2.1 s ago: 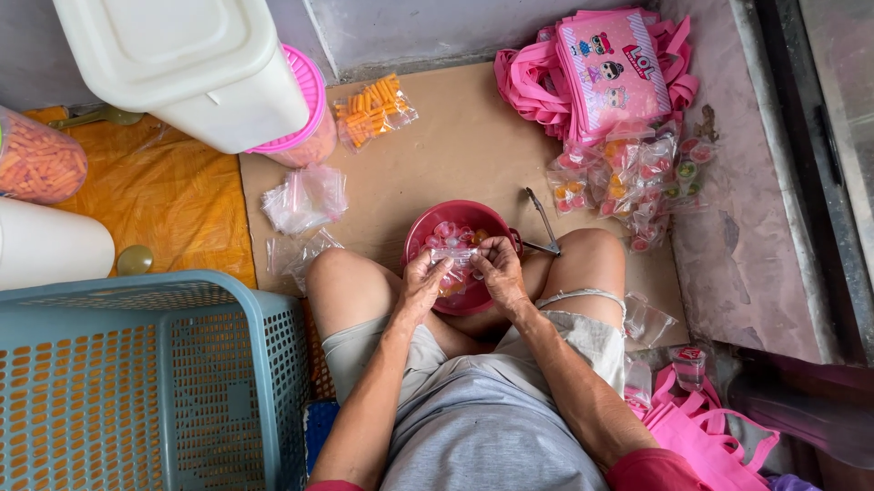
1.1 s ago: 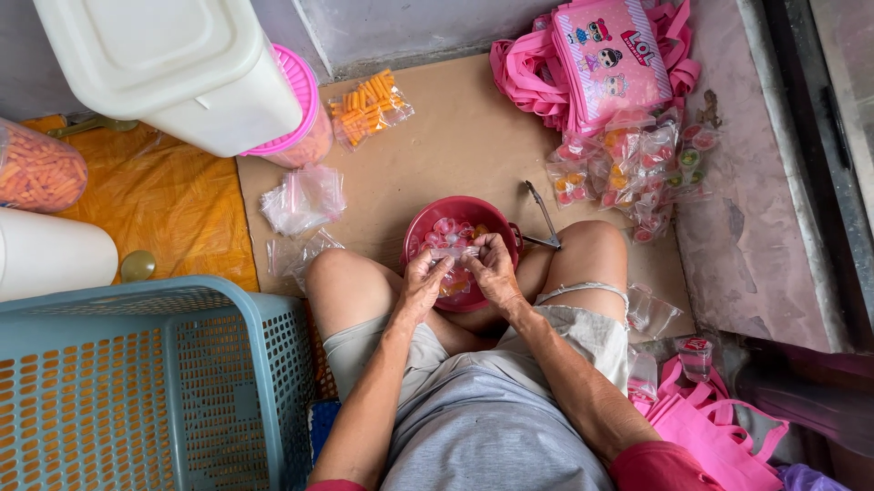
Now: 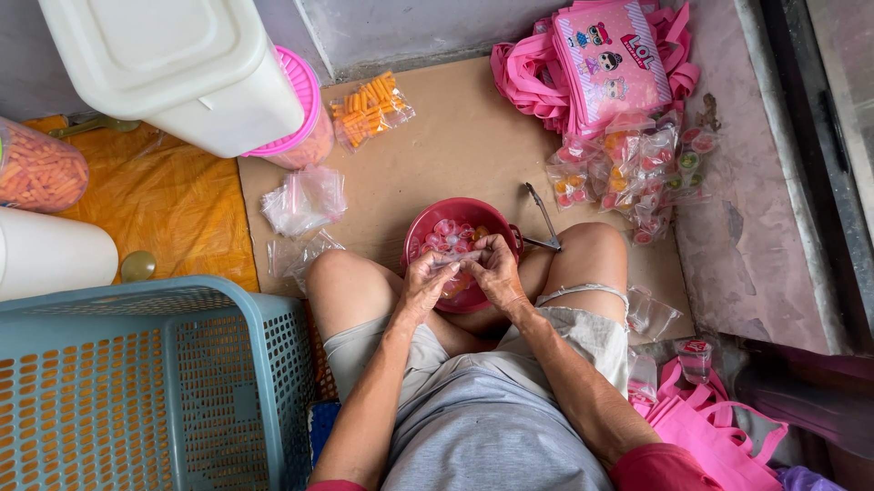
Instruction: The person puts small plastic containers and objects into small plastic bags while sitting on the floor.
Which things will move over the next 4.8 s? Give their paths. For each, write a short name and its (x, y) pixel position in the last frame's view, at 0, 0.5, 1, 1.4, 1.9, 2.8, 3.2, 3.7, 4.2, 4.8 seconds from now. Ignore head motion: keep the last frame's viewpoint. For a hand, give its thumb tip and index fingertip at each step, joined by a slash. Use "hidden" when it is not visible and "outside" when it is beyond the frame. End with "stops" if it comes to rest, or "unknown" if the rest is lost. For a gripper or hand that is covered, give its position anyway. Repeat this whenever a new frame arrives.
clear zip bag of jelly cups: (457, 273) (457, 271) (461, 266) (478, 269) (592, 186) (592, 220) stops
left hand: (459, 267)/(456, 262) (450, 266)/(449, 266) (444, 260)/(442, 260) (468, 269)/(464, 272) (449, 250)/(441, 247) (421, 240)/(414, 240) (344, 214)/(345, 210) (323, 209)/(317, 206) (340, 210)/(314, 204) (325, 204)/(313, 219)
right hand: (464, 264)/(477, 246) (467, 262)/(482, 247) (477, 255)/(497, 244) (488, 243)/(500, 242) (584, 199)/(600, 201) (629, 240)/(629, 244) (617, 276)/(623, 272) (613, 318)/(621, 313) (613, 319)/(620, 315) (609, 312)/(614, 311)

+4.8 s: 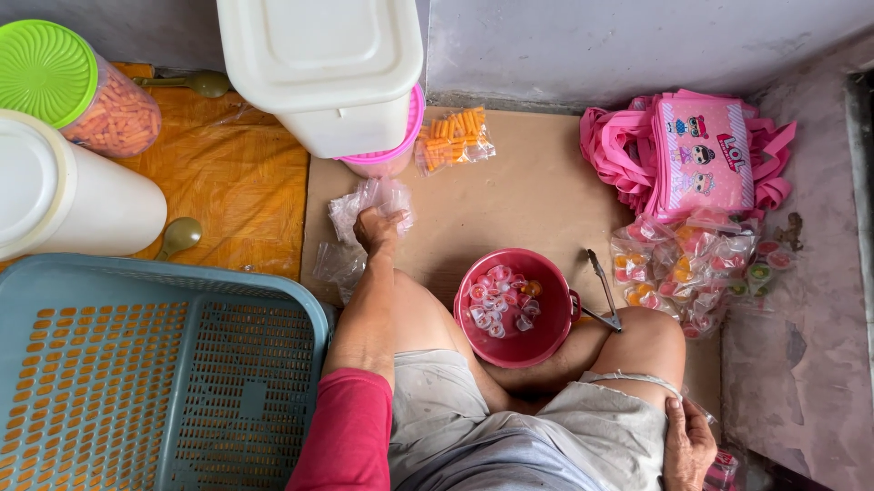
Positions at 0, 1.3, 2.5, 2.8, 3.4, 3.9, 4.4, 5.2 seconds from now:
small clear zip bag: (382, 205) (443, 249) (507, 305) (509, 309) (509, 314) (484, 295) (490, 296) (494, 295)
left hand: (404, 213)/(389, 225) (454, 246)/(438, 233) (516, 311)/(504, 309) (528, 320)/(511, 311) (509, 307)/(505, 305) (492, 293)/(489, 295) (503, 290)/(490, 290) (511, 300)/(493, 296)
right hand: (673, 403)/(674, 401) (641, 375)/(676, 354) (529, 331)/(539, 329) (527, 333)/(527, 327) (522, 337)/(522, 324) (552, 303)/(550, 295) (534, 317)/(527, 313) (511, 323)/(519, 312)

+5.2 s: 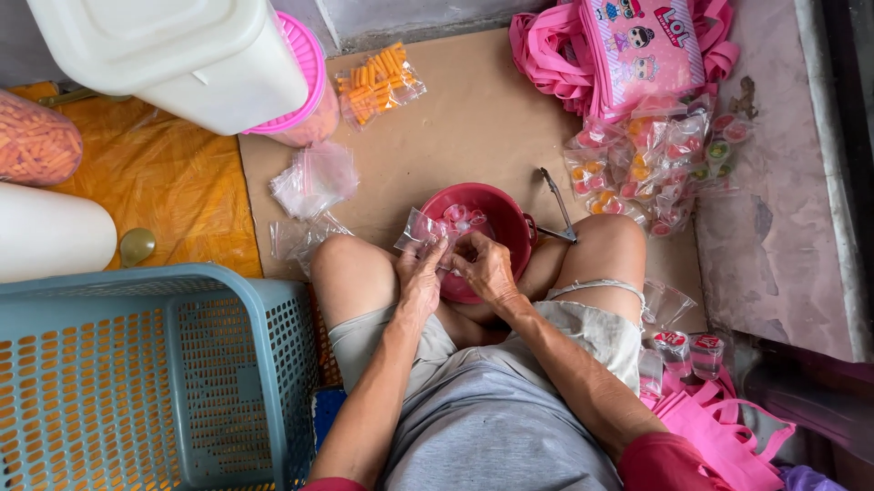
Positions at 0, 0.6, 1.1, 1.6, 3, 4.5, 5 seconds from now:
left hand: (447, 238)/(432, 239) (433, 232)/(421, 238) (429, 231)/(421, 234) (443, 236)/(431, 232) (441, 240)/(432, 233) (413, 233)/(417, 228) (420, 236)/(419, 229)
right hand: (447, 259)/(454, 248) (478, 250)/(469, 242) (463, 248)/(472, 234) (450, 256)/(457, 245) (462, 251)/(458, 244) (453, 260)/(454, 253) (464, 261)/(450, 264)

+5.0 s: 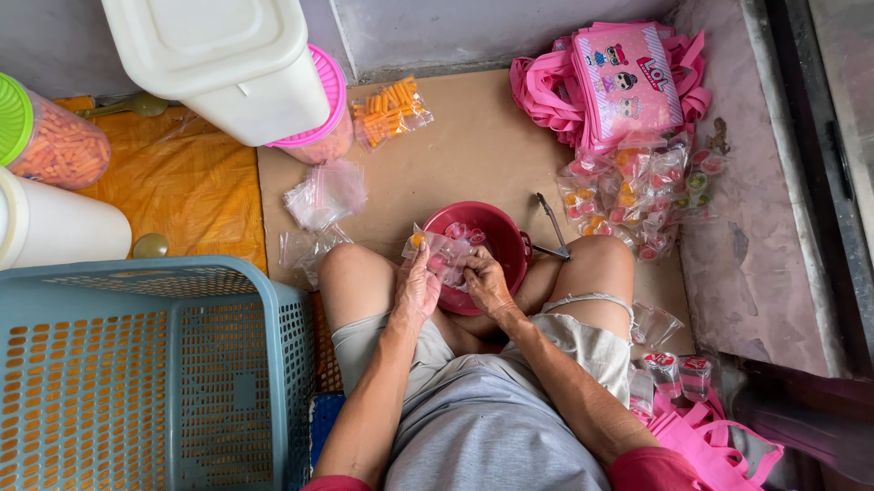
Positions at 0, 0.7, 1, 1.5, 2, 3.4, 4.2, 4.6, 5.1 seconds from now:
small clear zip bag: (437, 254) (404, 239) (410, 240) (428, 249) stops
orange jelly cup: (417, 240) (382, 226) (389, 228) (406, 240) stops
white jelly cup: hidden hidden hidden hidden (485, 249) (455, 256) (436, 244) (427, 238) (424, 238)
left hand: (424, 246)/(423, 240) (412, 235)/(393, 227) (409, 232)/(399, 227) (420, 243)/(420, 232) (423, 239)/(419, 231) (443, 250)/(420, 230) (426, 243)/(418, 237) stops
right hand: (465, 270)/(452, 272) (497, 234)/(490, 226) (477, 259)/(475, 253) (472, 269)/(478, 266) (494, 247)/(489, 246) (450, 262)/(449, 260) (451, 263)/(437, 254) (475, 261)/(469, 253) (477, 265)/(480, 271)

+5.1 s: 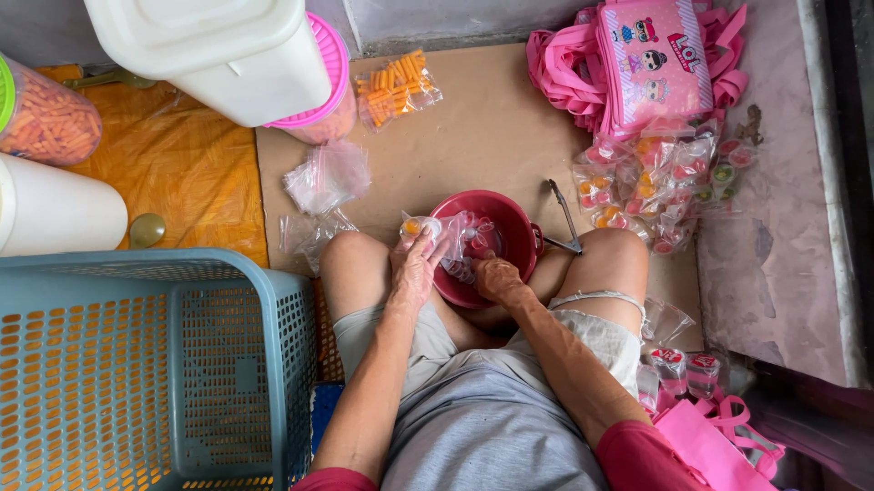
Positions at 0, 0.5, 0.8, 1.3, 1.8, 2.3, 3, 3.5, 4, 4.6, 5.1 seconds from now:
small clear zip bag: (437, 236) (439, 236) (441, 236) (439, 235) (440, 236) (441, 236) (441, 236) (468, 266) stops
orange jelly cup: (411, 226) (413, 229) (414, 228) (412, 229) (413, 228) (415, 227) (415, 229) (455, 282) stops
red jelly cup: hidden hidden hidden (486, 234) (468, 238) (461, 241) hidden hidden hidden hidden hidden
left hand: (431, 229)/(425, 224) (431, 229)/(426, 226) (431, 229)/(428, 225) (431, 229)/(427, 225) (429, 230)/(425, 224) (431, 229)/(427, 223) (444, 240)/(431, 227) (462, 248)/(463, 253) (454, 244)/(453, 248) (460, 244)/(459, 249) (465, 248)/(464, 254)
right hand: (485, 253)/(488, 260) (486, 269)/(492, 263) (479, 259)/(470, 245) (493, 233)/(492, 223) (463, 238)/(464, 232) (458, 249)/(460, 246) (461, 242)/(463, 251) (474, 255)/(484, 241) (487, 243)/(497, 228) (481, 247)/(494, 234) (479, 248)/(492, 235)

